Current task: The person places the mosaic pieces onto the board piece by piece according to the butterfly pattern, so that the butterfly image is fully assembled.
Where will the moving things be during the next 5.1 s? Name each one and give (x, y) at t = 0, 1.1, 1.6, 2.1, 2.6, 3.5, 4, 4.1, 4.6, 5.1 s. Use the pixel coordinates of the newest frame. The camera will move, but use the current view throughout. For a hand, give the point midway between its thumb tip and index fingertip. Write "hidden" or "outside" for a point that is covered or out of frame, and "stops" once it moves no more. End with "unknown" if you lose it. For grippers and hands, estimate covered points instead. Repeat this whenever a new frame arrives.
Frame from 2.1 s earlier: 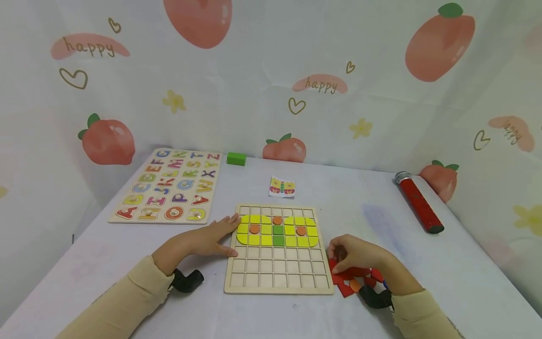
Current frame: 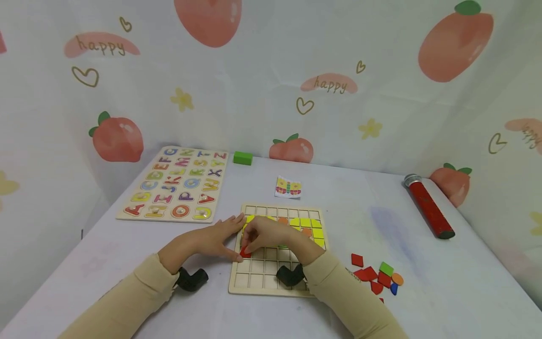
red square mosaic piece: (357, 260) (357, 260) (357, 260) (357, 260) (357, 258) (325, 243) (276, 244) (269, 245) (258, 250) (258, 251)
right hand: (241, 252) (262, 249) (317, 245) (349, 256) (352, 262) (321, 242) (274, 244) (266, 244) (254, 249) (255, 251)

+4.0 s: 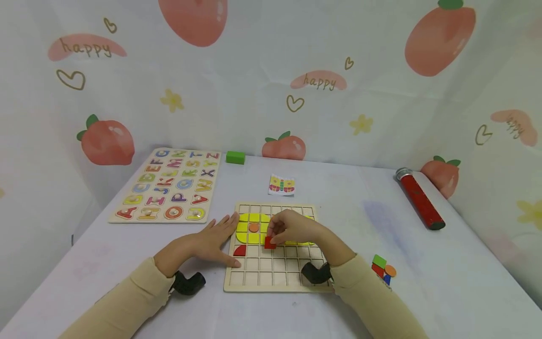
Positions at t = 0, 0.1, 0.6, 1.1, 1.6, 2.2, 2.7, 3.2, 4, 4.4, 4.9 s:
red square mosaic piece: (270, 242) (263, 243) (252, 249) stops
red square mosaic piece: (363, 266) (363, 266) (363, 266) (363, 266) (363, 266) (363, 266) (363, 266) (363, 266) (363, 266) (365, 265) (345, 245)
right hand: (268, 242) (260, 242) (248, 247) (249, 250) (250, 248) (281, 249) (319, 250) (347, 263) (362, 269) (362, 269) (341, 247)

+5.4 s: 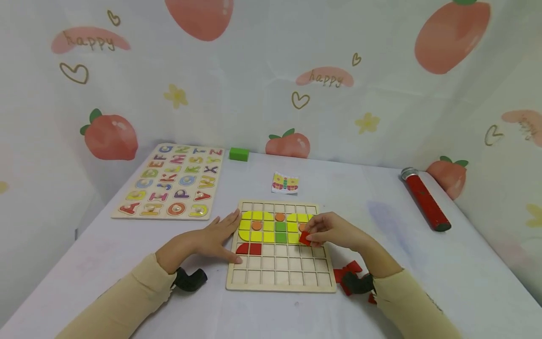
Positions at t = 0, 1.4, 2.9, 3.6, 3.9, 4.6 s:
red square mosaic piece: (306, 239) (269, 248) stops
right hand: (303, 239) (267, 249) (313, 241) (371, 254) (383, 260) (382, 264)

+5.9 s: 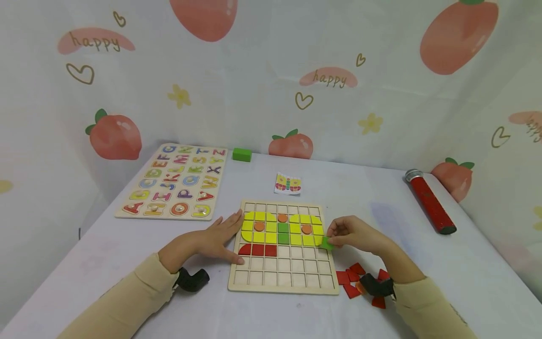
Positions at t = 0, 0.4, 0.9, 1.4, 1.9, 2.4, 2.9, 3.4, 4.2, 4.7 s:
green square mosaic piece: (327, 244) (306, 242) (285, 249) stops
red square mosaic piece: (343, 278) (343, 278) (343, 278) (343, 278) (343, 278) (343, 278) (343, 278) (343, 277) (336, 262) (305, 251)
right hand: (326, 242) (304, 242) (285, 248) (284, 250) (285, 249) (308, 250) (331, 264) (338, 278) (331, 261) (305, 251)

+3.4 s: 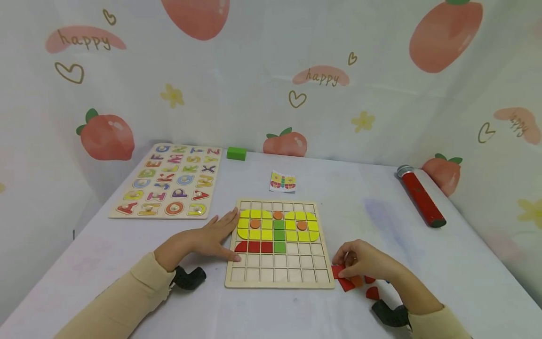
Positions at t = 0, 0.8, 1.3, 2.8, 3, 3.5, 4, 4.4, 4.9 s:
red square mosaic piece: (338, 271) (331, 257) (301, 248) (293, 248) stops
right hand: (333, 273) (326, 257) (301, 247) (296, 244) (308, 245) (351, 260) (377, 271) stops

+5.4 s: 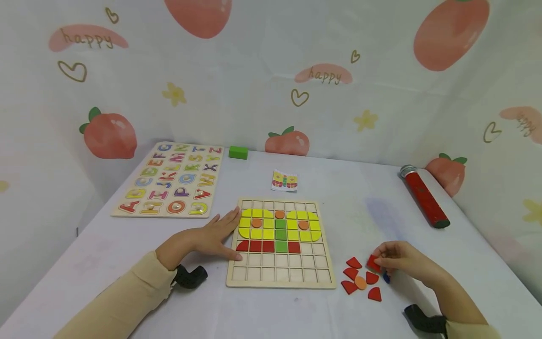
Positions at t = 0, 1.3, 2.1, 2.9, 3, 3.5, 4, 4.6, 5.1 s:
red square mosaic piece: (374, 264) (306, 246) stops
red quarter-circle mosaic piece: (354, 264) (354, 264) (354, 264) (354, 264) (354, 264) (352, 262) (353, 262) (353, 261) (353, 248)
right hand: (371, 262) (304, 244) (305, 247) (345, 258) (347, 260) (349, 264) (350, 265) (352, 264) (344, 251)

